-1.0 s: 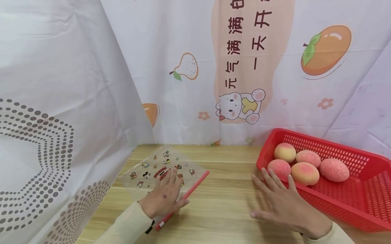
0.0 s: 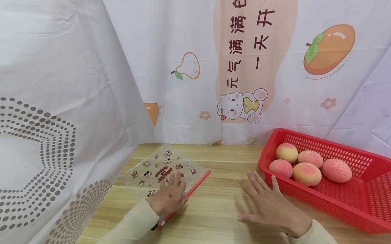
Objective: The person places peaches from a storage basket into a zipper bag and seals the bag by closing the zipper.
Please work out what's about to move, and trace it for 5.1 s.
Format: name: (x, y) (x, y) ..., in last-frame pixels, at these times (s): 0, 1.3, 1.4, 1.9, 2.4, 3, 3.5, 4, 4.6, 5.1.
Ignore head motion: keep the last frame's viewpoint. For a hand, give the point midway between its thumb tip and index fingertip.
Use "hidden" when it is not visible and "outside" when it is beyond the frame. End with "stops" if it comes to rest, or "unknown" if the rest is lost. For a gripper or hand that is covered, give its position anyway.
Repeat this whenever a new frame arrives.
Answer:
clear cartoon-print zipper bag with pink zipper: (166, 179) (166, 179) (166, 179) (166, 179) (166, 179) (165, 179) (167, 179) (168, 180) (171, 184) (173, 185)
left hand: (184, 198) (186, 196) (186, 195) (185, 195) (185, 194) (183, 194) (183, 199) (184, 199) (189, 199) (192, 199)
right hand: (238, 201) (229, 204) (227, 204) unknown

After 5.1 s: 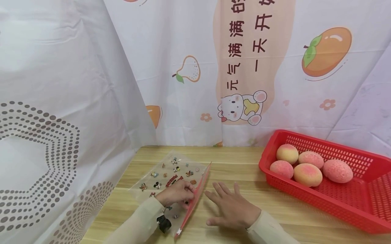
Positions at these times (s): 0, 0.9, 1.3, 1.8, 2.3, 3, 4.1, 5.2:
clear cartoon-print zipper bag with pink zipper: (174, 186) (175, 187) (180, 188) (184, 186) (183, 186) (186, 177) (188, 179) (191, 183)
left hand: (193, 200) (195, 195) (190, 184) (185, 173) (184, 171) (174, 163) (174, 162) (184, 167)
right hand: (204, 210) (202, 209) (207, 209) (212, 202) (211, 200) (220, 198) (226, 195) (225, 195)

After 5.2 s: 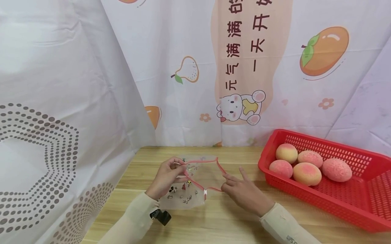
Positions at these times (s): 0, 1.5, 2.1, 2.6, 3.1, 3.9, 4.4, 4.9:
right hand: (225, 195) (231, 185) (236, 177) (247, 162) (260, 154) (277, 139) (289, 134) (304, 134)

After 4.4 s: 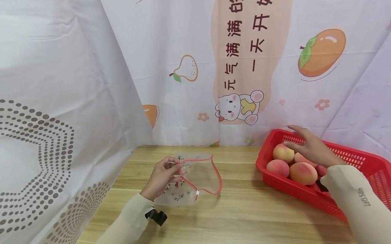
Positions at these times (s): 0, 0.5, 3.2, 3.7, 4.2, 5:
speckled pink peach: (333, 169) (333, 169) hidden (337, 163) (331, 153) (315, 140)
right hand: (287, 135) (302, 134) unknown

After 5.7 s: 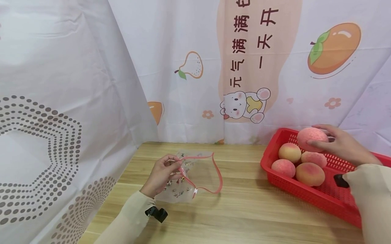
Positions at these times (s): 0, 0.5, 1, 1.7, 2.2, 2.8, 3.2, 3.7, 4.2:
speckled pink peach: (313, 140) (307, 139) (303, 140) (291, 143) (283, 147) (274, 153) (268, 158) (262, 162) (256, 166)
right hand: (312, 135) (306, 136) (303, 137) (292, 140) (283, 144) (272, 151) (264, 157) (258, 160) (252, 164)

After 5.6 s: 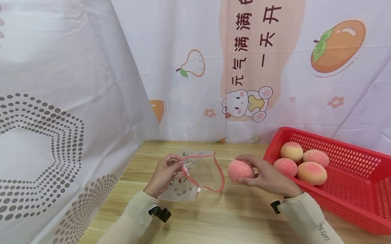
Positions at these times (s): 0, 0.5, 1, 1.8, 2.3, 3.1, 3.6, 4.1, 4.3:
clear cartoon-print zipper bag with pink zipper: (191, 176) (191, 176) (191, 176) (191, 177) (192, 177) (192, 174) (189, 170) (189, 166) (189, 164)
speckled pink peach: (241, 172) (234, 175) (229, 178) (220, 181) (211, 179) (197, 167) (193, 166) (188, 166) (188, 165)
left hand: (181, 162) (182, 163) (183, 163) (184, 164) (186, 165) (181, 158) (178, 152) (177, 144) (176, 142)
right hand: (236, 172) (229, 175) (223, 179) (214, 182) (210, 176) (226, 170) (236, 166) (254, 158) (261, 157)

